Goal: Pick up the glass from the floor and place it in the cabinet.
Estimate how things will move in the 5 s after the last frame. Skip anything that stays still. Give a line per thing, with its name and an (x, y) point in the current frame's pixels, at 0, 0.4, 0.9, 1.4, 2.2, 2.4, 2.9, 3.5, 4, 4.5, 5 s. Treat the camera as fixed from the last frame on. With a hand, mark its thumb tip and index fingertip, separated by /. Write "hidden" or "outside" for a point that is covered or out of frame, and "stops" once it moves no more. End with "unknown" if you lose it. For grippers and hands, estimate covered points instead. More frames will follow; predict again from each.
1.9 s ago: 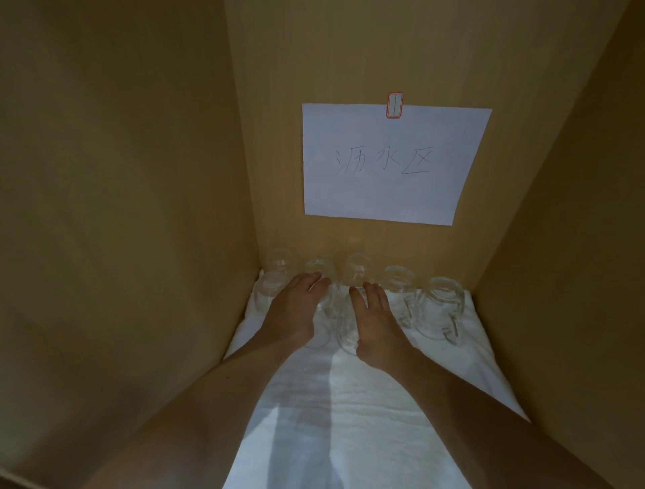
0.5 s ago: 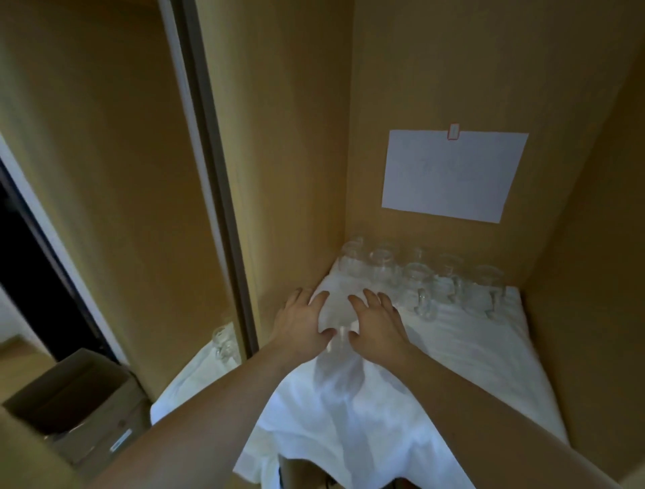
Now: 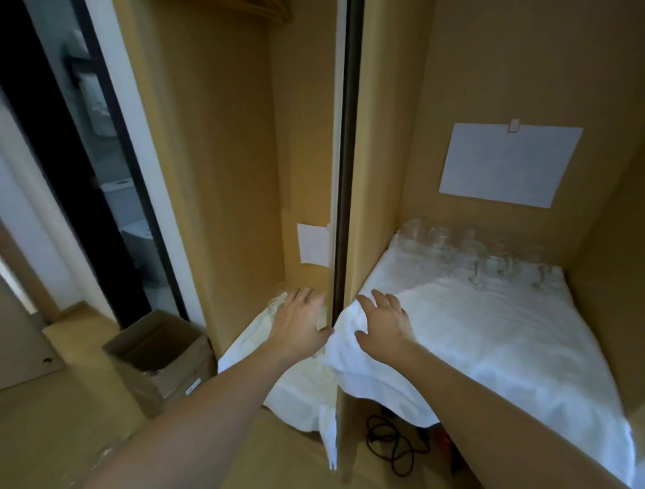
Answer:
smooth clear glass tumbler: hidden hidden hidden hidden hidden (313, 340) (313, 340) (313, 340) (310, 340) (299, 324) (282, 265)
dimpled glass mug with handle: hidden hidden hidden (337, 349) (337, 349) (337, 349) (337, 349) (337, 349) (337, 349) (317, 345) (298, 274)
left hand: (329, 326)/(321, 290) (245, 357)/(235, 319) (223, 339)/(212, 309) (241, 310)/(236, 289) (264, 305)/(268, 290) (272, 306)/(278, 291) (294, 318)/(296, 304) (304, 346)/(308, 327) (309, 343)/(312, 328) (298, 327)/(300, 313) (279, 269)/(281, 254)
right hand: (357, 330)/(358, 296) (276, 370)/(279, 331) (248, 356)/(252, 327) (258, 326)/(265, 307) (270, 317)/(287, 307) (277, 319)/(297, 312) (295, 332)/(311, 334) (312, 351)/(324, 352) (319, 344)/(321, 347) (311, 341)/(312, 348) (298, 275)/(294, 284)

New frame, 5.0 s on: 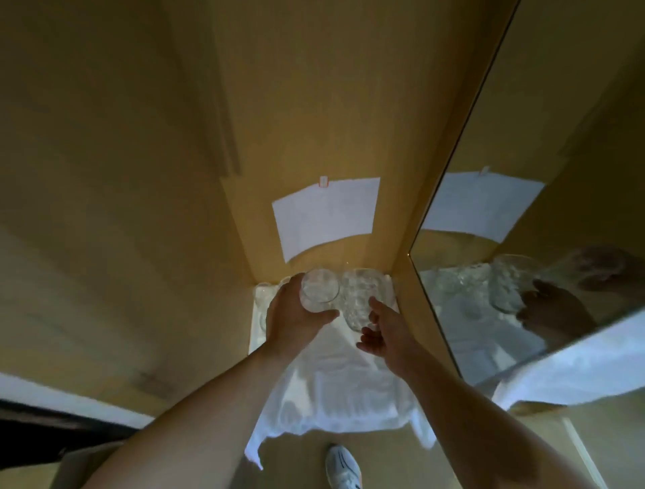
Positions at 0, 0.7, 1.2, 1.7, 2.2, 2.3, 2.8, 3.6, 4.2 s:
smooth clear glass tumbler: (319, 291) (314, 247) outside outside outside outside outside outside outside
dimpled glass mug with handle: (363, 296) (441, 268) outside hidden outside outside outside outside outside
left hand: (340, 311)/(310, 274) (373, 265)/(293, 199) unknown
right hand: (366, 299)/(367, 317) (485, 268)/(437, 296) unknown

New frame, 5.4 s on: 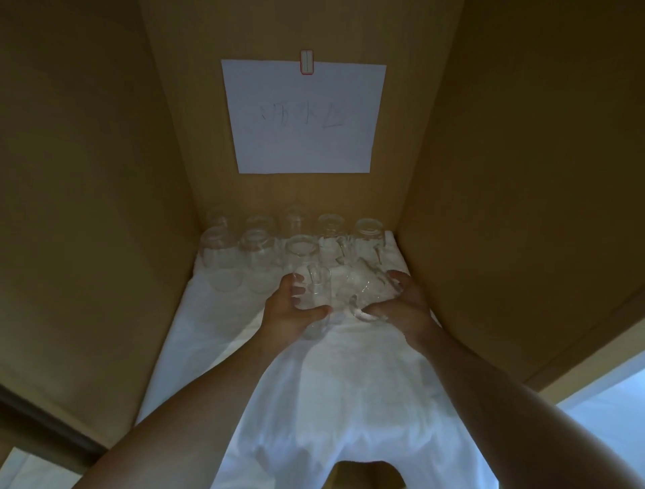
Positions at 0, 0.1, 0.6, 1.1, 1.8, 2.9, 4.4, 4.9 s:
smooth clear glass tumbler: (313, 302) (311, 301) (310, 298) (307, 297) (313, 302) (408, 283) (384, 268) (387, 267)
dimpled glass mug with handle: (373, 288) (363, 290) (352, 290) (345, 274) stops
left hand: (331, 307)/(305, 281) (331, 306)/(305, 281) (328, 301)/(304, 278) (326, 299)/(305, 277) (335, 309)/(310, 279) (346, 316)/(329, 270) (326, 288)/(320, 259) (328, 332)/(311, 290)
right hand: (358, 310)/(380, 274) (365, 310)/(375, 263) (352, 310)/(352, 253) (337, 291)/(350, 242) (351, 304)/(367, 288) (390, 303)/(406, 267) (372, 287)/(392, 245) (361, 337)/(383, 285)

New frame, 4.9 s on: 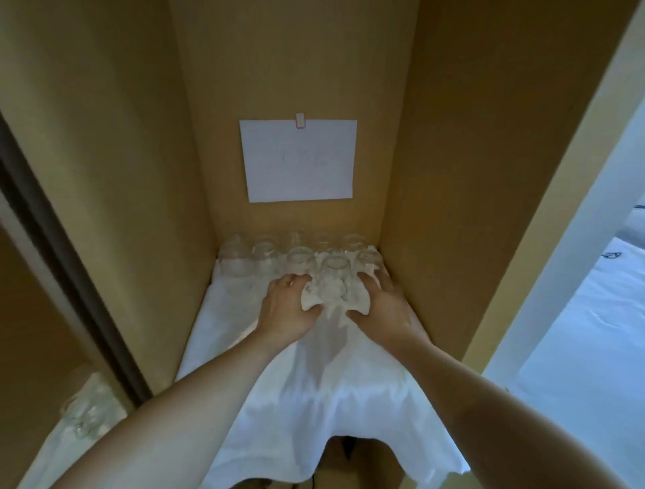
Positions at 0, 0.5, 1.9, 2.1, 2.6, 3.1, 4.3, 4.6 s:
left hand: (321, 306)/(308, 278) (293, 393)/(270, 349) outside outside outside (32, 440)/(14, 434) (85, 426)/(84, 433) (74, 432)/(73, 440)
right hand: (347, 310)/(361, 272) (316, 395)/(331, 335) outside/(14, 448) outside/(27, 427) (22, 450)/(63, 407) (44, 447)/(86, 417) (90, 422)/(124, 398) (89, 423)/(122, 400)

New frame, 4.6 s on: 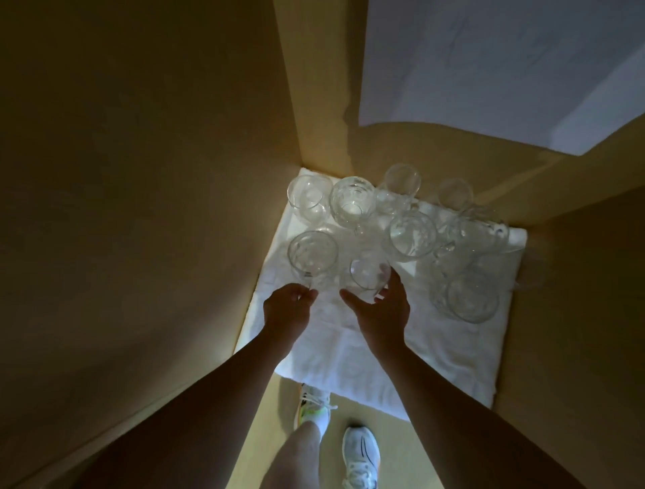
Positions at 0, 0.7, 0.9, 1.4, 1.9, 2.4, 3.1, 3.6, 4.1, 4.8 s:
dimpled glass mug with handle: (312, 256) (279, 241) hidden hidden hidden hidden hidden hidden hidden hidden
smooth clear glass tumbler: (369, 272) (535, 313) hidden hidden hidden hidden hidden hidden hidden hidden
left hand: (314, 288)/(313, 297) (274, 351)/(273, 369) unknown
right hand: (340, 292)/(380, 265) (437, 374)/(550, 275) unknown

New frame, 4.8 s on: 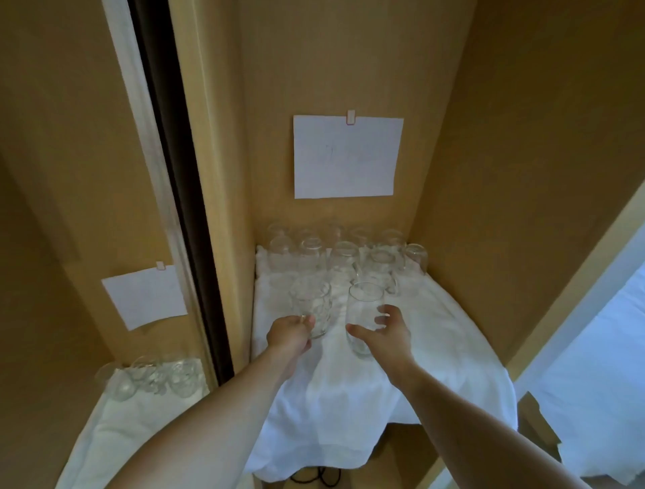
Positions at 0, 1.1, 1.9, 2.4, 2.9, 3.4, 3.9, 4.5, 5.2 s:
dimpled glass mug with handle: (311, 305) (309, 305) (289, 298) (291, 297) (286, 298) (286, 298) (287, 294) (290, 290) (284, 286)
smooth clear glass tumbler: (365, 318) (350, 295) (349, 293) (349, 293) (345, 293) (332, 281) (315, 281) stops
left hand: (311, 315)/(310, 322) (326, 327)/(313, 305) (294, 302)/(286, 273) (306, 289)/(297, 278) (301, 310)/(296, 271) (296, 299)/(292, 261) (300, 296)/(291, 258) (304, 293)/(289, 256) (322, 290)/(306, 257)
right hand: (346, 324)/(377, 306) (344, 303)/(357, 284) (346, 302)/(356, 282) (346, 302)/(357, 283) (346, 320)/(351, 290) (341, 294)/(344, 257) (326, 282)/(311, 251) (323, 285)/(312, 245) (338, 299)/(333, 257)

